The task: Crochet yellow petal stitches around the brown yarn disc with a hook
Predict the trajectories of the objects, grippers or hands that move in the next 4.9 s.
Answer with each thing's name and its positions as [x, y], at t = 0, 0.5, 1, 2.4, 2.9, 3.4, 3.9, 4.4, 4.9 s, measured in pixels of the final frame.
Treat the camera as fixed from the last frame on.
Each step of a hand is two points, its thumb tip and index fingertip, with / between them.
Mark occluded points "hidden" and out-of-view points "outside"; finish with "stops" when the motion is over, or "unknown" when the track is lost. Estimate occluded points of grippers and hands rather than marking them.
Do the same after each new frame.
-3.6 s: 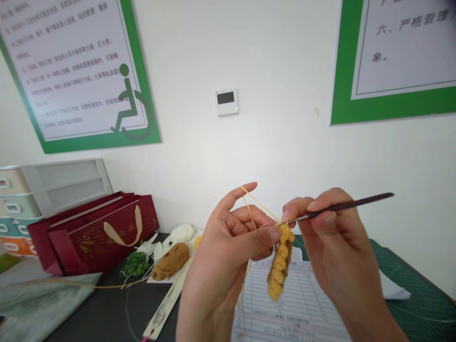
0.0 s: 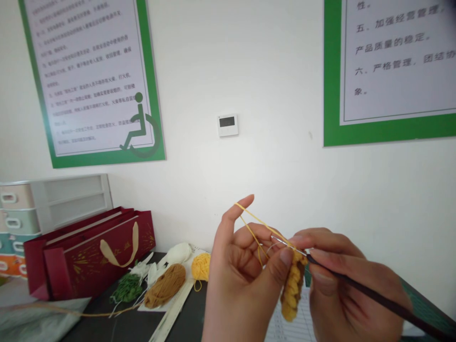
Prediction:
dark-handled crochet hook: [360, 288] [352, 285] [327, 290] [377, 259] [298, 234] [305, 232] [317, 245] [311, 244] [310, 274]
brown crocheted disc with yellow petals: [293, 285] [293, 290] hidden [279, 282] [281, 288] [288, 287] [293, 294] [286, 289] [292, 296]
left hand: [293, 244]/[249, 200] [294, 244]/[253, 204] [290, 239]/[236, 198] [293, 238]/[259, 200] [296, 241]/[276, 208] [294, 239]/[250, 196] [289, 242]/[237, 192] [284, 240]/[231, 190] [309, 263]/[255, 200]
right hand: [313, 260]/[315, 258] [299, 263]/[313, 266] [303, 258]/[298, 257] [324, 242]/[319, 246] [304, 224]/[299, 250] [300, 228]/[298, 246] [298, 241]/[299, 250] [299, 233]/[304, 256] [302, 268]/[310, 286]

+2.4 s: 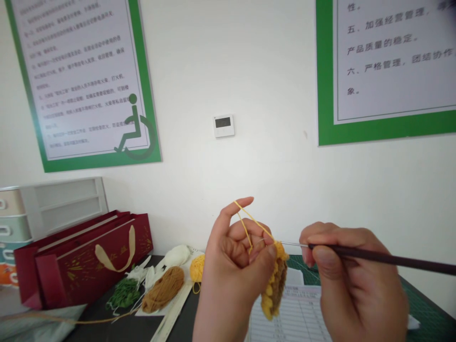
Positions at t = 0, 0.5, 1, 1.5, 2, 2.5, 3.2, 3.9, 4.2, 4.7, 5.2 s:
dark-handled crochet hook: [369, 256] [294, 233] [301, 231] [312, 243] [306, 242] [305, 273] [300, 235] [329, 313] [354, 293] [330, 263] [315, 238]
brown crocheted disc with yellow petals: [275, 281] [277, 287] [284, 286] [289, 293] [282, 288] [288, 295] [280, 296] [283, 279] [292, 293] [290, 297] [274, 312]
left hand: [288, 237]/[255, 200] [291, 240]/[271, 208] [289, 238]/[246, 196] [285, 241]/[233, 192] [279, 240]/[227, 190] [304, 262]/[252, 200] [291, 271]/[252, 193] [295, 253]/[246, 197] [301, 268]/[266, 204] [301, 273]/[264, 199] [291, 280]/[261, 197]
right hand: [318, 240]/[314, 244] [299, 223]/[295, 249] [295, 227]/[294, 244] [293, 239]/[295, 249] [294, 232]/[300, 254] [297, 267]/[305, 284] [303, 223]/[293, 246] [287, 254]/[285, 269] [300, 260]/[297, 262] [297, 254]/[302, 256] [317, 226]/[313, 244]

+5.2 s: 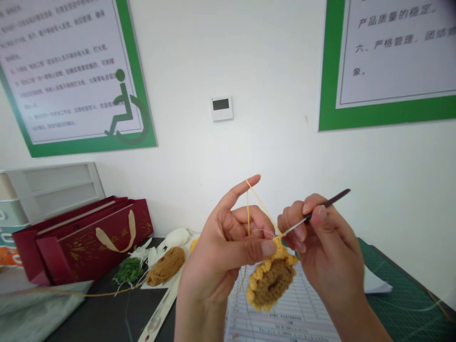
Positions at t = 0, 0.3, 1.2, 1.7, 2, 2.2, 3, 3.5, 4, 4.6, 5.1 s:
dark-handled crochet hook: [312, 214] [305, 213] [317, 217] [315, 213] [311, 210] [309, 206] [337, 205] [354, 229] [354, 227] [356, 222] [319, 205]
brown crocheted disc with yellow petals: [271, 277] [272, 260] [284, 260] [281, 253] [278, 267] [271, 260] [271, 271] [274, 269] [274, 268] [273, 267] [276, 265]
left hand: [288, 249]/[260, 178] [291, 240]/[253, 175] [289, 231]/[257, 179] [289, 230]/[254, 179] [289, 235]/[254, 181] [288, 235]/[253, 181] [291, 239]/[260, 187] [289, 233]/[255, 186] [287, 233]/[252, 185] [287, 234]/[253, 183] [288, 228]/[247, 179]
right hand: [315, 203]/[309, 220] [296, 208]/[293, 219] [293, 212]/[296, 214] [293, 209]/[296, 212] [298, 209]/[295, 211] [304, 204]/[297, 211] [326, 212]/[315, 213] [319, 224]/[326, 222] [321, 225]/[326, 224] [330, 221]/[324, 218] [312, 204]/[302, 210]

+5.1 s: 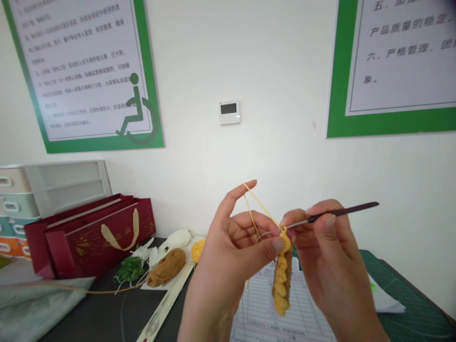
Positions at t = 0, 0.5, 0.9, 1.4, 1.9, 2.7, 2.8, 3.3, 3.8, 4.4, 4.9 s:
dark-handled crochet hook: [329, 215] [337, 230] [321, 226] [323, 232] [329, 239] [334, 240] [332, 237] [344, 267] [328, 222] [328, 214] [365, 220]
brown crocheted disc with yellow petals: [282, 276] [281, 273] [278, 265] [280, 265] [280, 271] [284, 269] [285, 269] [282, 267] [280, 287] [279, 276] [283, 286]
left hand: [297, 238]/[253, 184] [296, 240]/[251, 184] [291, 240]/[245, 183] [284, 237]/[245, 179] [291, 230]/[248, 180] [293, 238]/[252, 182] [295, 240]/[250, 180] [286, 231]/[239, 181] [300, 253]/[268, 191] [300, 248]/[259, 190] [301, 250]/[265, 193]
right hand: [322, 214]/[311, 219] [299, 227]/[308, 226] [293, 219]/[302, 224] [292, 224]/[301, 230] [292, 225]/[303, 233] [295, 223]/[306, 232] [295, 225]/[307, 232] [285, 236]/[288, 237] [329, 211]/[318, 227] [321, 216]/[312, 221] [343, 228]/[333, 225]

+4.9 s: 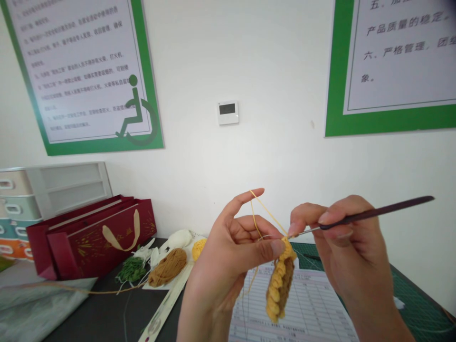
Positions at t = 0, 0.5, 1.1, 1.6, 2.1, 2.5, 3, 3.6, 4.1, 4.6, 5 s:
dark-handled crochet hook: [360, 217] [369, 238] [337, 232] [319, 288] [347, 271] [373, 255] [334, 218] [299, 219] [300, 221] [312, 220] [320, 219]
brown crocheted disc with yellow petals: [281, 282] [283, 277] [284, 273] [280, 267] [287, 277] [281, 263] [273, 284] [276, 274] [270, 275] [276, 278] [285, 301]
left hand: [298, 247]/[264, 192] [295, 241]/[260, 190] [293, 244]/[255, 189] [300, 231]/[251, 185] [300, 236]/[259, 191] [287, 226]/[246, 187] [287, 248]/[267, 194] [292, 240]/[267, 193] [289, 232]/[252, 184] [294, 240]/[248, 176] [304, 264]/[268, 186]
right hand: [338, 226]/[329, 223] [328, 234]/[334, 232] [322, 231]/[320, 231] [287, 254]/[291, 262] unknown

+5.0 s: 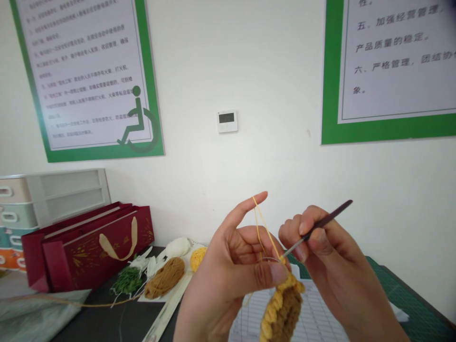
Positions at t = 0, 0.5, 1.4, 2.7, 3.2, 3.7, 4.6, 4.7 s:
dark-handled crochet hook: [316, 228] [313, 234] [317, 231] [319, 230] [321, 234] [306, 232] [299, 230] [298, 230]
brown crocheted disc with yellow petals: [282, 313] [292, 326] [280, 291] [290, 324] [286, 330] [285, 312] [275, 304] [276, 302]
left hand: [300, 274]/[265, 195] [298, 299]/[280, 204] [286, 249]/[247, 188] [294, 294]/[282, 208] [300, 310]/[292, 215] [300, 277]/[288, 222] [298, 269]/[279, 216] [297, 267]/[279, 216]
right hand: [315, 226]/[302, 240] [319, 229]/[305, 245] [297, 218]/[308, 252] [316, 223]/[305, 240] [318, 226]/[308, 246] [301, 216]/[304, 259] [292, 217]/[295, 256] [293, 218]/[295, 253]

